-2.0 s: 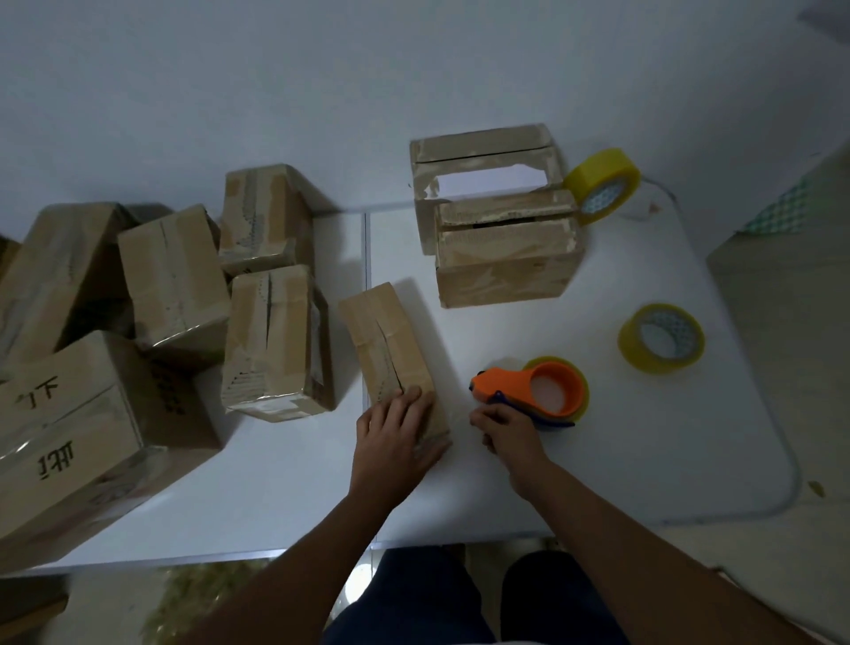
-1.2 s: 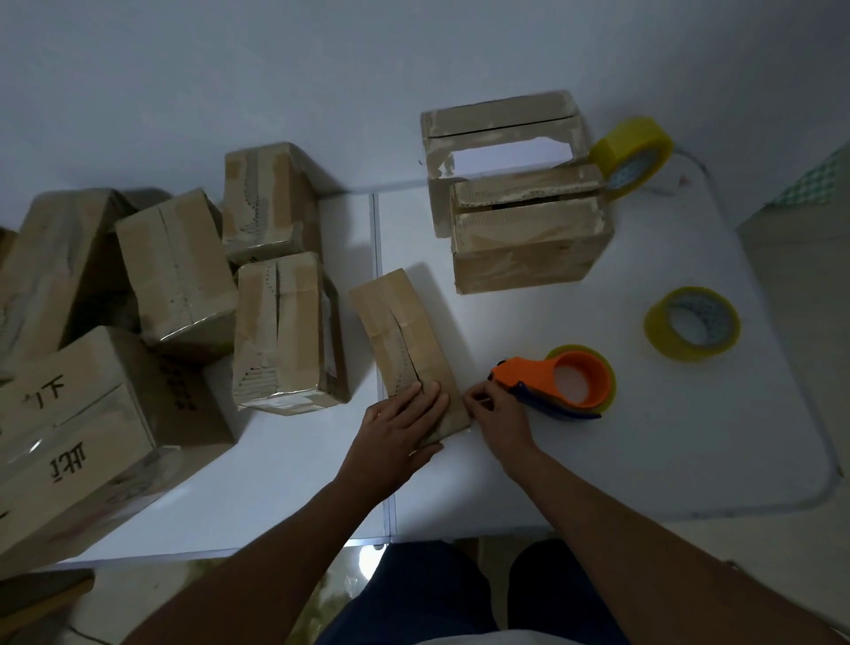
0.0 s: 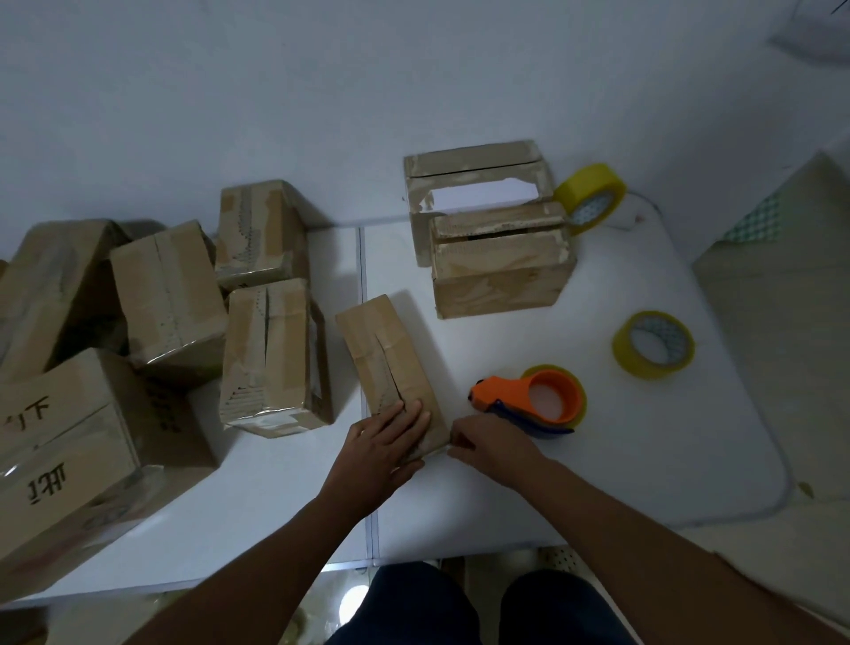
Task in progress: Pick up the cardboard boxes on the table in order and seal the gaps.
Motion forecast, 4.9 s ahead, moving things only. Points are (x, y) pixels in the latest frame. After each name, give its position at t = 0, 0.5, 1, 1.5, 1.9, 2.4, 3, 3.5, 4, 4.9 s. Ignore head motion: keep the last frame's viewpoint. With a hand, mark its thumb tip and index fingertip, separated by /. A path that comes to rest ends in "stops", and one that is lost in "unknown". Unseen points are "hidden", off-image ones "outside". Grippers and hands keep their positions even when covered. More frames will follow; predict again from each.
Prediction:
long narrow cardboard box: (390, 375) (423, 385) (417, 388) (416, 388) (418, 384) (422, 384) (422, 379) (424, 379) (408, 393) (438, 439)
orange and blue tape dispenser: (530, 399) (530, 399) (530, 399) (530, 399) (530, 399) (530, 399) (530, 399) (530, 399) (530, 399) (576, 391)
left hand: (420, 464)/(423, 416) (435, 480)/(449, 427) (368, 473)/(383, 477) (380, 477)/(389, 479) (394, 466)/(402, 465) (376, 461)/(373, 451) (392, 473)/(401, 449) (413, 471)/(402, 440) (431, 406)/(390, 359) (418, 471)/(454, 402)
right hand: (449, 444)/(456, 441) (458, 459)/(474, 453) (422, 469)/(428, 454) (422, 463)/(430, 459) (424, 459)/(426, 454) (428, 459)/(424, 448) (461, 490)/(421, 448) (443, 477)/(415, 443) (437, 420)/(436, 394) (579, 414)/(581, 398)

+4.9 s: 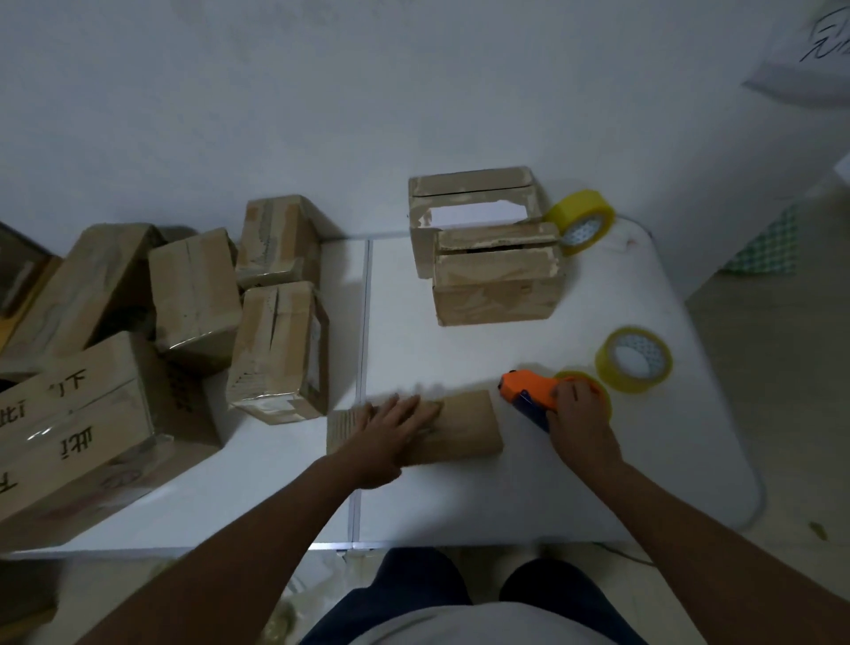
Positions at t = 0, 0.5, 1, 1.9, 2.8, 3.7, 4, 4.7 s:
long narrow cardboard box: (416, 430) (416, 407) (416, 394) (413, 357) stops
orange and blue tape dispenser: (552, 398) (558, 402) (553, 399) (548, 401) (529, 413) (516, 421) (516, 408) (500, 404)
left hand: (400, 462)/(436, 399) (406, 439)/(373, 414) (400, 409)/(375, 367) (433, 408)/(408, 355) (478, 381)/(486, 385) (373, 417)/(377, 418) (388, 422)/(388, 428) (403, 424)/(387, 432)
right hand: (555, 420)/(558, 406) (471, 428)/(469, 421) (527, 413)/(522, 401) (554, 412)/(558, 403) (549, 391)/(547, 409) (505, 407)/(531, 413) (497, 390)/(532, 394) (476, 389)/(512, 386)

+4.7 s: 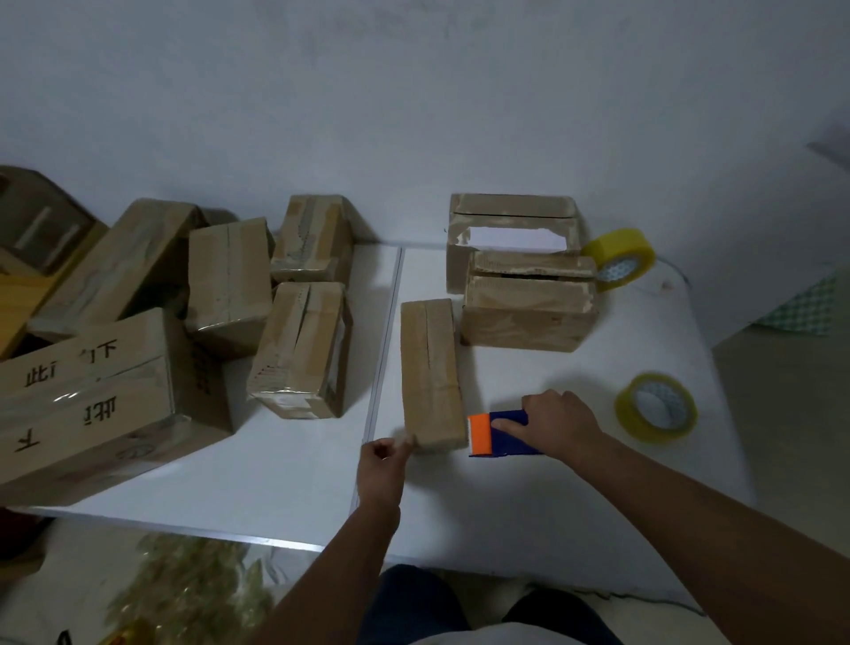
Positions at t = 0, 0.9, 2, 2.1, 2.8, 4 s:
orange and blue tape dispenser: (515, 434) (487, 452) (508, 460) (508, 462) (511, 457) (550, 421)
left hand: (415, 439)/(398, 444) (362, 432)/(370, 435) (437, 425)/(441, 389) (438, 425)/(442, 389) (451, 438)/(453, 432) (437, 422)/(441, 401)
right hand: (494, 415)/(529, 417) (470, 436)/(511, 449) (497, 442)/(534, 447) (499, 443)/(535, 447) (501, 442)/(522, 430) (468, 447)/(465, 450)

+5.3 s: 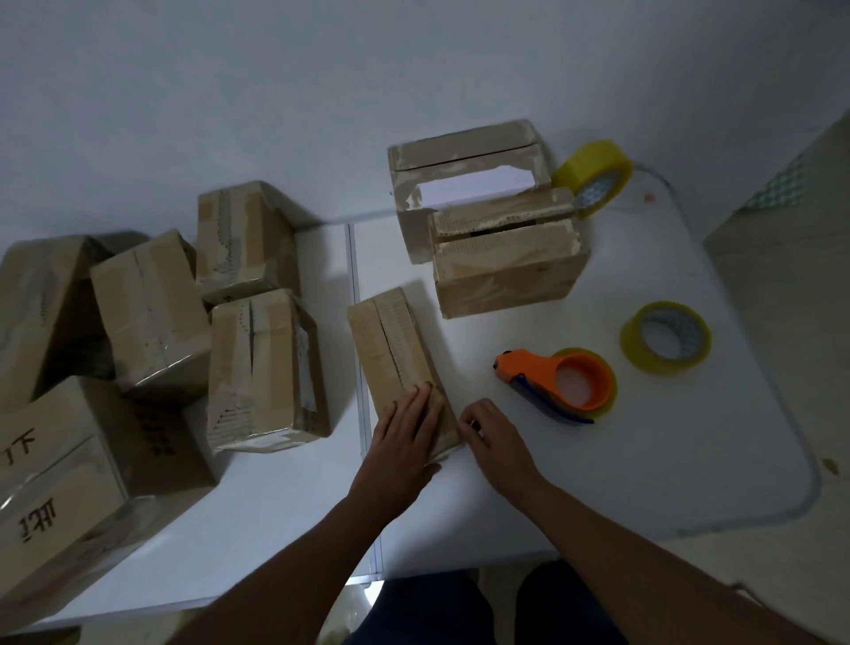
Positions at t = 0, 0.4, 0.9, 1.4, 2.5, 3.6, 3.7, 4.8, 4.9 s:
long narrow cardboard box: (404, 372) (400, 371) (402, 373) (395, 382) (370, 391) (379, 384) (380, 384) (363, 425) (354, 438)
left hand: (443, 474)/(436, 401) (444, 470)/(437, 402) (442, 474)/(435, 400) (419, 459)/(435, 392) (380, 473)/(387, 475) (378, 472)/(395, 456) (392, 469)/(400, 442) (403, 399)/(375, 346) (425, 386)/(398, 331)
right hand: (462, 424)/(464, 433) (463, 423)/(458, 407) (476, 443)/(457, 421) (427, 458)/(424, 438) (425, 466)/(397, 418) (436, 468)/(398, 420) (437, 465)/(398, 420) (426, 423)/(429, 399) (445, 417)/(447, 395)

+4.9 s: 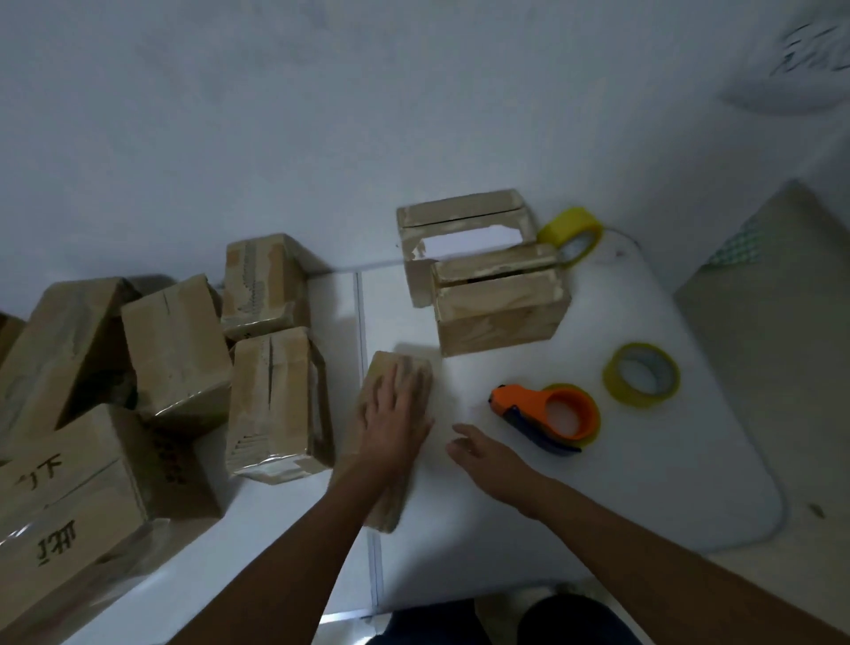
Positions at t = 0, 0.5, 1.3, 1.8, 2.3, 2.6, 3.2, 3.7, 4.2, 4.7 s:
long narrow cardboard box: (382, 439) (359, 486) (431, 437) stops
orange and blue tape dispenser: (546, 415) (550, 414) (552, 393) (596, 353) (589, 340) (583, 339) (570, 368) (572, 386) (563, 386) (560, 387)
worn brown cardboard box with gapped flaps: (501, 301) (501, 301) (501, 301) (499, 298) (532, 377) (533, 381) (538, 420) stops
left hand: (430, 415)/(406, 364) (363, 484)/(409, 424) (466, 350)/(478, 295) (481, 323)/(496, 284) (488, 404)/(525, 372) (510, 391)/(507, 321) (511, 432)/(526, 363) (471, 357)/(484, 362) (509, 355)/(515, 370) (504, 373)/(512, 377)
right hand: (449, 441)/(450, 422) (564, 423)/(564, 428) (575, 393)/(572, 394) (636, 328)/(631, 347) (603, 295)/(610, 323) (595, 300)/(607, 334) (577, 322)/(609, 364) (592, 347)/(605, 386) (580, 352)/(600, 388) (579, 351)/(596, 388)

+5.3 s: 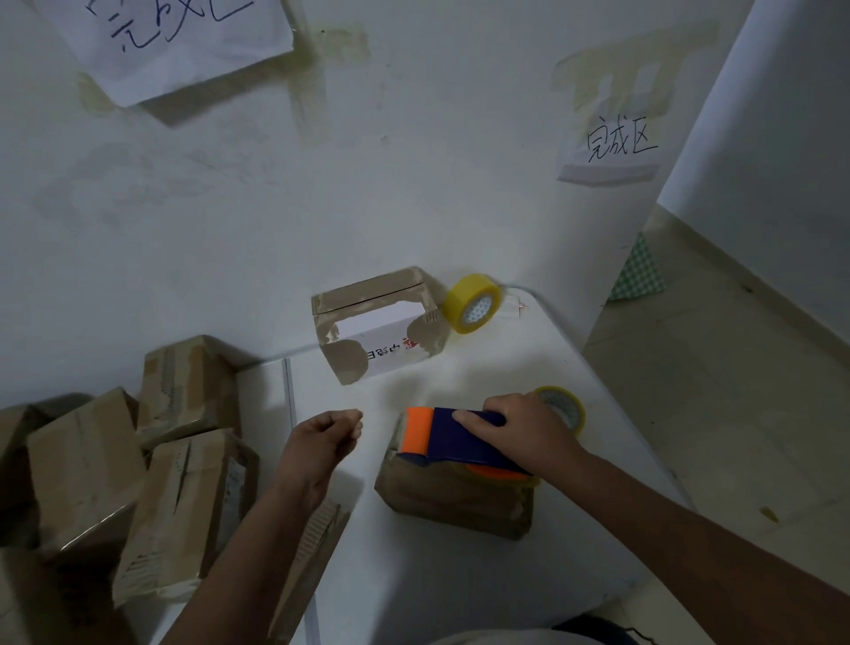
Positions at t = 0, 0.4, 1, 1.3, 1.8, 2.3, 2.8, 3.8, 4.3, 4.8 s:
orange and blue tape dispenser: (464, 443) (466, 448) (458, 448) (456, 450) (457, 450) (458, 453) (528, 462) (481, 459) (530, 478) (519, 478)
worn brown cardboard box with gapped flaps: (454, 483) (454, 483) (454, 483) (454, 483) (457, 480) (457, 484) (457, 473) (410, 452) (410, 450) (401, 445)
left hand: (354, 420)/(362, 417) (354, 432)/(362, 434) (379, 444)/(385, 452) (387, 447)/(390, 454) (380, 455)/(400, 463) (409, 500)/(423, 410) (409, 501)/(422, 413) (403, 416)/(390, 385) (399, 416)/(390, 382) (448, 448)/(431, 407)
right hand: (457, 408)/(490, 433) (454, 414)/(491, 435) (444, 416)/(485, 435) (445, 418)/(486, 438) (442, 420)/(482, 438) (438, 419)/(480, 435) (506, 429)/(557, 443) (469, 430)/(505, 452) (520, 447)/(552, 473) (513, 451)/(541, 478)

